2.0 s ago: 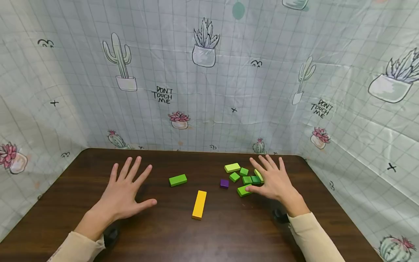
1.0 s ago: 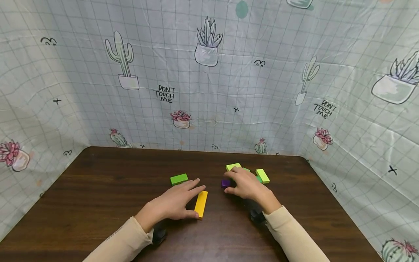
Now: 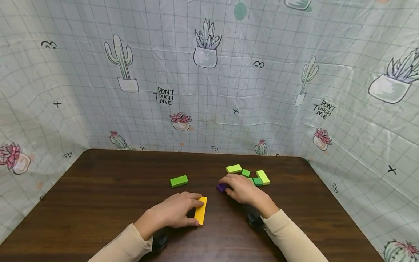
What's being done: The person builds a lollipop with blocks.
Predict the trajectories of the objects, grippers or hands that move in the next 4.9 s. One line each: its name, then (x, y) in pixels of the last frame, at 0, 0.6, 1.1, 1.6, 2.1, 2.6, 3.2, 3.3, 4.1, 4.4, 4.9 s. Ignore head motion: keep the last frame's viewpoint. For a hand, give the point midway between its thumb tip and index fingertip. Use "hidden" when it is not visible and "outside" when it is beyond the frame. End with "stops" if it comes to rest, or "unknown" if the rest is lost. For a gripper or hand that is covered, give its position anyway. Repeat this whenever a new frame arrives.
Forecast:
long yellow block: (201, 210) (201, 216) (201, 221) stops
small purple block: (222, 188) (216, 191) (206, 196) (203, 201) stops
left hand: (205, 212) (204, 218) (205, 224) stops
right hand: (224, 186) (217, 190) (207, 195) (203, 199) (203, 200) (203, 201) (203, 201) (203, 200) (207, 197) (221, 190) (239, 188)

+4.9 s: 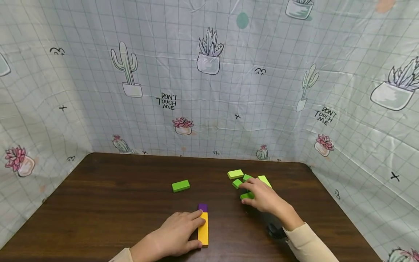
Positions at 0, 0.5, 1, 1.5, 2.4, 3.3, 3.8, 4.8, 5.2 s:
green rectangular block: (248, 196) (248, 198) (246, 198) (242, 199) (213, 196) (202, 199) stops
right hand: (241, 193) (245, 198) (244, 198) (242, 197) (215, 194) (204, 196) stops

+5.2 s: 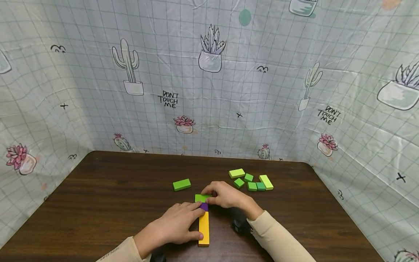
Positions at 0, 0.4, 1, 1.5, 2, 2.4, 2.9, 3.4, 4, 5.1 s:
small green square block: (239, 183) (239, 183) (239, 183) (239, 183) (239, 183) (239, 183) (239, 183) (238, 182) (237, 182) (220, 186)
right hand: (205, 197) (205, 197) (205, 197) (205, 197) (205, 196) (216, 187) (229, 180) (236, 181) (237, 181) (221, 184)

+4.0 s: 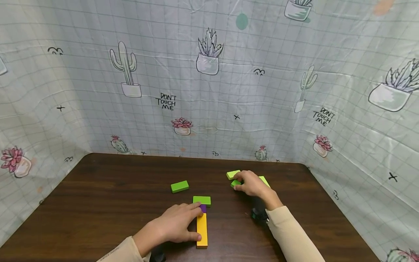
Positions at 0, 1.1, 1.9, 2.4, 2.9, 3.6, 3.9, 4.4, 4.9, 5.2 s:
small green square block: (235, 183) (218, 188) (199, 191) stops
right hand: (235, 182) (219, 185) (200, 189) (198, 190) (198, 190) (208, 188) (220, 185) (240, 186) (249, 189) (250, 188)

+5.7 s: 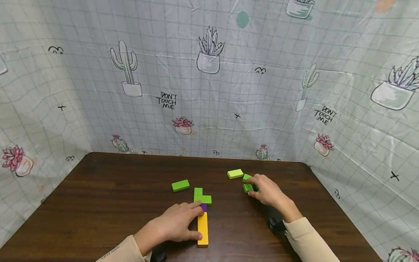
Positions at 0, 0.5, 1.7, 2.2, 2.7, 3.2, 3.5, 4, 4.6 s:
small green square block: (248, 188) (244, 188) (220, 189) (215, 189) (208, 190) stops
right hand: (247, 187) (243, 188) (221, 187) (216, 187) (209, 187) (208, 189) (208, 189) (208, 188) (221, 175)

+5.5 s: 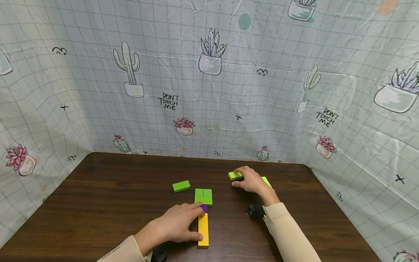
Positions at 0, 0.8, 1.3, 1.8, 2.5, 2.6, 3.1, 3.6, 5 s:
pale lime rectangular block: (236, 175) (230, 179) (226, 181) (222, 184) (221, 185) (221, 185) (219, 188) (217, 190) (215, 191)
right hand: (234, 176) (231, 181) (228, 183) (225, 186) (223, 186) (223, 185) (221, 188) (218, 191) (217, 191)

